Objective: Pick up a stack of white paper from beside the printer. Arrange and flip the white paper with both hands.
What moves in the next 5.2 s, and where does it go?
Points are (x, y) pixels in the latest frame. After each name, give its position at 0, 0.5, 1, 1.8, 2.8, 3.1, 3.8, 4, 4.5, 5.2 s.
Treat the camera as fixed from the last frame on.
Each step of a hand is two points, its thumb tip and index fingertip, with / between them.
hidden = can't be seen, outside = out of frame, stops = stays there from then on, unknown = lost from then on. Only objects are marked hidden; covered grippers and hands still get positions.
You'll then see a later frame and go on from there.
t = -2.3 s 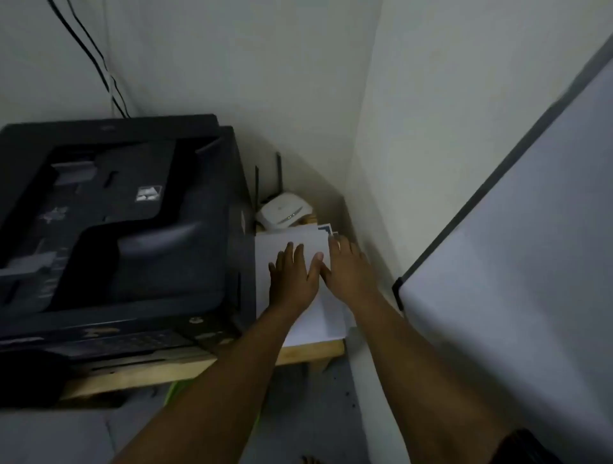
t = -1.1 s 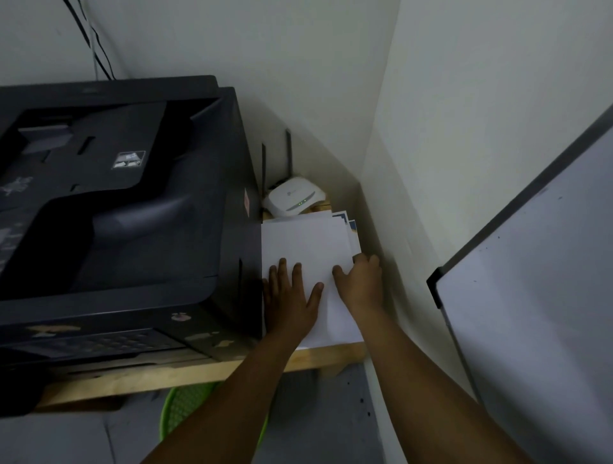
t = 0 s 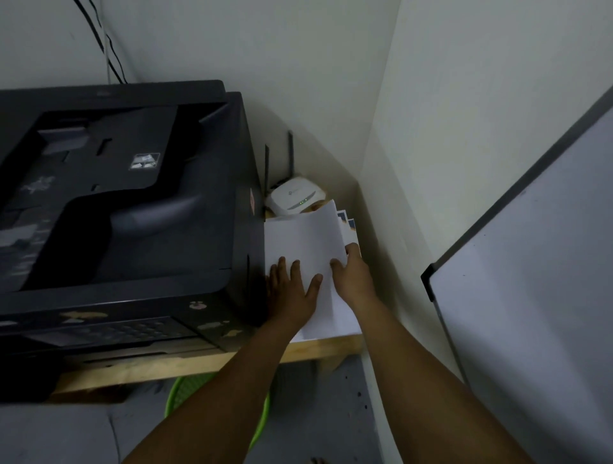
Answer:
stack of white paper: (308, 270) (321, 245) (363, 120) outside outside outside outside outside outside outside
left hand: (318, 275)/(296, 258) (325, 242)/(295, 232) (341, 113)/(287, 104) outside outside outside outside outside outside outside
right hand: (334, 258)/(340, 251) (355, 231)/(356, 225) (413, 104)/(417, 98) outside outside outside outside outside outside outside

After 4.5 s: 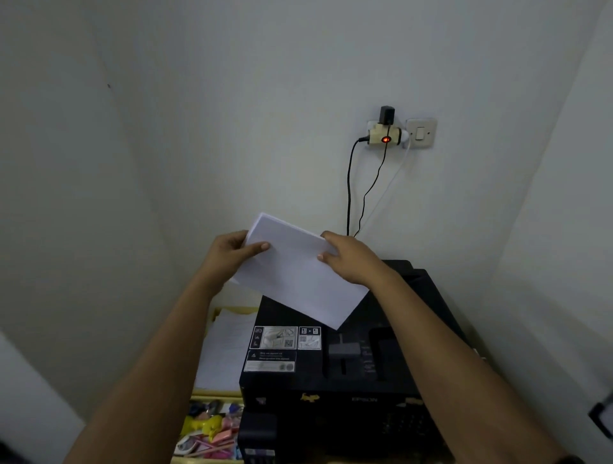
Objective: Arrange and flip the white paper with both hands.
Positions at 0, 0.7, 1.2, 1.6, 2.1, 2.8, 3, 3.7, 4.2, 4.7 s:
stack of white paper: (301, 271) (286, 285) (284, 287) (290, 281) (290, 284) (292, 285) (292, 285) (298, 286) (340, 282) (416, 284)
left hand: (267, 245)/(266, 237) (240, 279)/(240, 270) (239, 282)/(240, 275) (247, 280)/(245, 273) (255, 275)/(245, 270) (262, 276)/(251, 270) (261, 279)/(252, 273) (268, 275)/(257, 271) (305, 265)/(298, 262) (350, 284)/(347, 286)
right hand: (320, 254)/(323, 251) (339, 266)/(341, 260) (327, 286)/(329, 270) (332, 280)/(335, 267) (331, 281)/(333, 264) (329, 280)/(334, 264) (329, 283)/(334, 268) (336, 283)/(339, 269) (381, 277)/(386, 264) (459, 302)/(465, 289)

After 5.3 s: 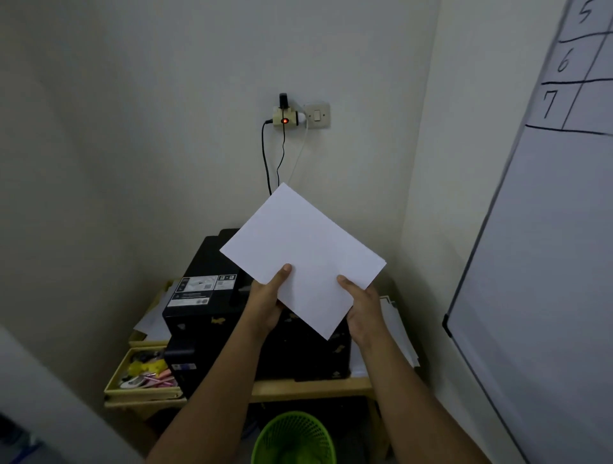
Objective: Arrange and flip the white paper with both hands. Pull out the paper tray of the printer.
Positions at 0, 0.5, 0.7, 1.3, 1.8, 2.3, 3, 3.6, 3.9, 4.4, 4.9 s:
stack of white paper: (304, 258) (281, 293) (274, 314) (253, 342) (244, 378) (233, 418) (214, 449) (205, 447) (207, 446) (202, 445) (193, 441)
left hand: (291, 268)/(282, 257) (260, 295)/(257, 279) (254, 312)/(255, 295) (233, 325)/(233, 321) (227, 370)/(227, 360) (217, 409)/(215, 400) (202, 440)/(198, 440) (194, 435)/(189, 431) (195, 434)/(191, 433) (190, 436)/(186, 432) (180, 431)/(177, 429)
right hand: (336, 279)/(343, 269) (336, 283)/(324, 291) (305, 292)/(299, 296) (273, 323)/(275, 318) (262, 358)/(266, 352) (265, 388)/(262, 389) (279, 367)/(280, 367) (273, 365)/(276, 366) (276, 363)/(273, 368) (276, 364)/(274, 374) (273, 384)/(272, 395)

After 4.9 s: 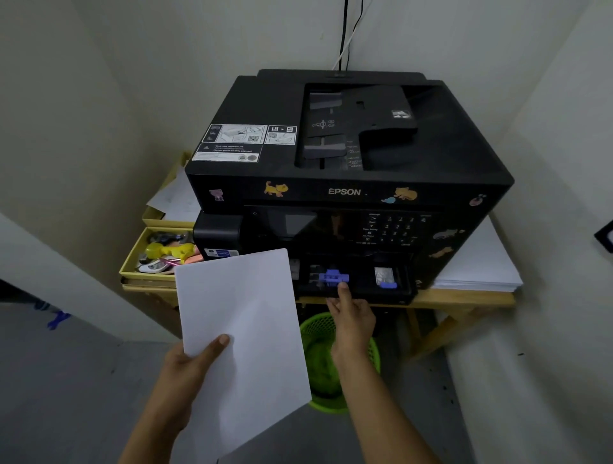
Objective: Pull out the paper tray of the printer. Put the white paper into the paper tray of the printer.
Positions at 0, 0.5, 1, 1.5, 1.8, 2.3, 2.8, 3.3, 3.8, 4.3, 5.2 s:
stack of white paper: (241, 346) (243, 352) (244, 359) (241, 363) (243, 360) (246, 356) (265, 355) (289, 352) (299, 347) (302, 350) (307, 349)
black printer paper tray: (335, 279) (341, 287) (349, 296) (357, 312) (359, 323) (362, 327) (424, 302) stops
left hand: (224, 334)/(218, 329) (226, 341)/(222, 333) (233, 343)/(223, 334) (222, 351)/(216, 334) (221, 348)/(217, 332) (232, 341)/(221, 327) (245, 349)/(238, 324) (267, 340)/(258, 318) (286, 338)/(269, 317) (282, 340)/(272, 323) (286, 340)/(268, 319)
right hand: (342, 287)/(339, 300) (351, 297)/(368, 280) (353, 318)/(360, 309) (356, 348)/(364, 338) (360, 366)/(366, 356) (360, 371)/(366, 362) (355, 344)/(354, 332) (348, 340)/(356, 315) (350, 340)/(365, 318) (352, 339)/(361, 323) (350, 332)/(357, 330)

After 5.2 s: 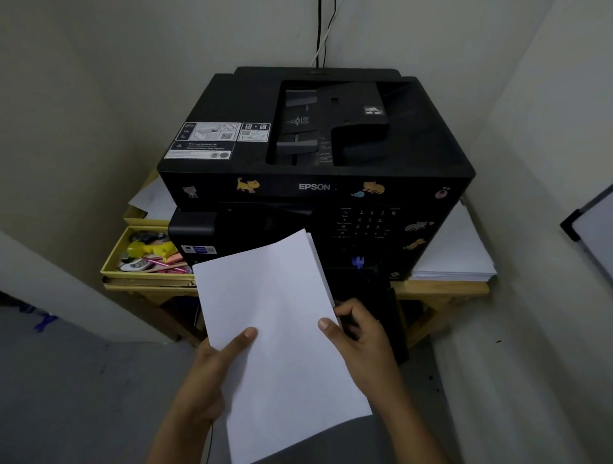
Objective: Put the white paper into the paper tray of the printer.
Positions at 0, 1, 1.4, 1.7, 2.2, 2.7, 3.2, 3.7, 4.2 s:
stack of white paper: (280, 340) (288, 339) (291, 339) (288, 344) (290, 345) (314, 342) (326, 337) (321, 324) (316, 317)
stack of white paper: hidden hidden hidden hidden hidden (234, 354) (229, 354) (225, 358) (219, 361)
left hand: (258, 331)/(245, 312) (231, 321)/(244, 318) (218, 319)/(241, 316) (218, 322)/(243, 319) (220, 317)/(245, 316) (201, 320)/(225, 322) (181, 321)/(205, 322) (169, 323)/(192, 324) (158, 327)/(185, 328)
right hand: (321, 322)/(328, 320) (335, 322)/(338, 325) (339, 322)/(340, 325) (335, 322)/(338, 324) (327, 312)/(330, 288) (353, 317)/(347, 300) (362, 318)/(360, 313) (348, 307)/(348, 308) (346, 303)/(343, 302)

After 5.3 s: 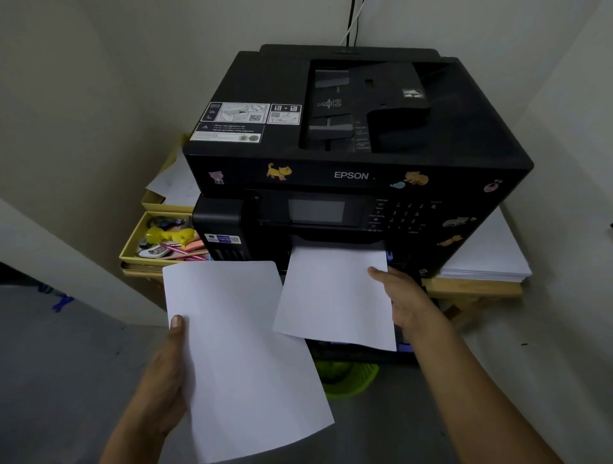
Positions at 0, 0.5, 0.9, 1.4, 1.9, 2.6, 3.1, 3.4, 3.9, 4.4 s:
stack of white paper: (242, 354) (243, 354) (244, 352) (245, 352) (239, 356) (214, 355) (209, 354) (217, 348) (221, 343) (224, 343)
left hand: (179, 317)/(204, 317) (179, 316)/(205, 317) (182, 315)/(206, 314) (185, 313)/(208, 313) (177, 316)/(204, 319) (143, 313)/(177, 324) (141, 316)/(176, 326) (153, 309)/(185, 318) (161, 304)/(189, 306) (154, 295)/(186, 322)
right hand: (367, 267)/(364, 264) (364, 257)/(362, 265) (371, 292)/(370, 290) (377, 297)/(373, 288) (376, 306)/(385, 286) (314, 328)/(310, 312) (322, 365)/(337, 334) (347, 318)/(360, 293) (357, 306)/(375, 286) (326, 362)/(350, 315)

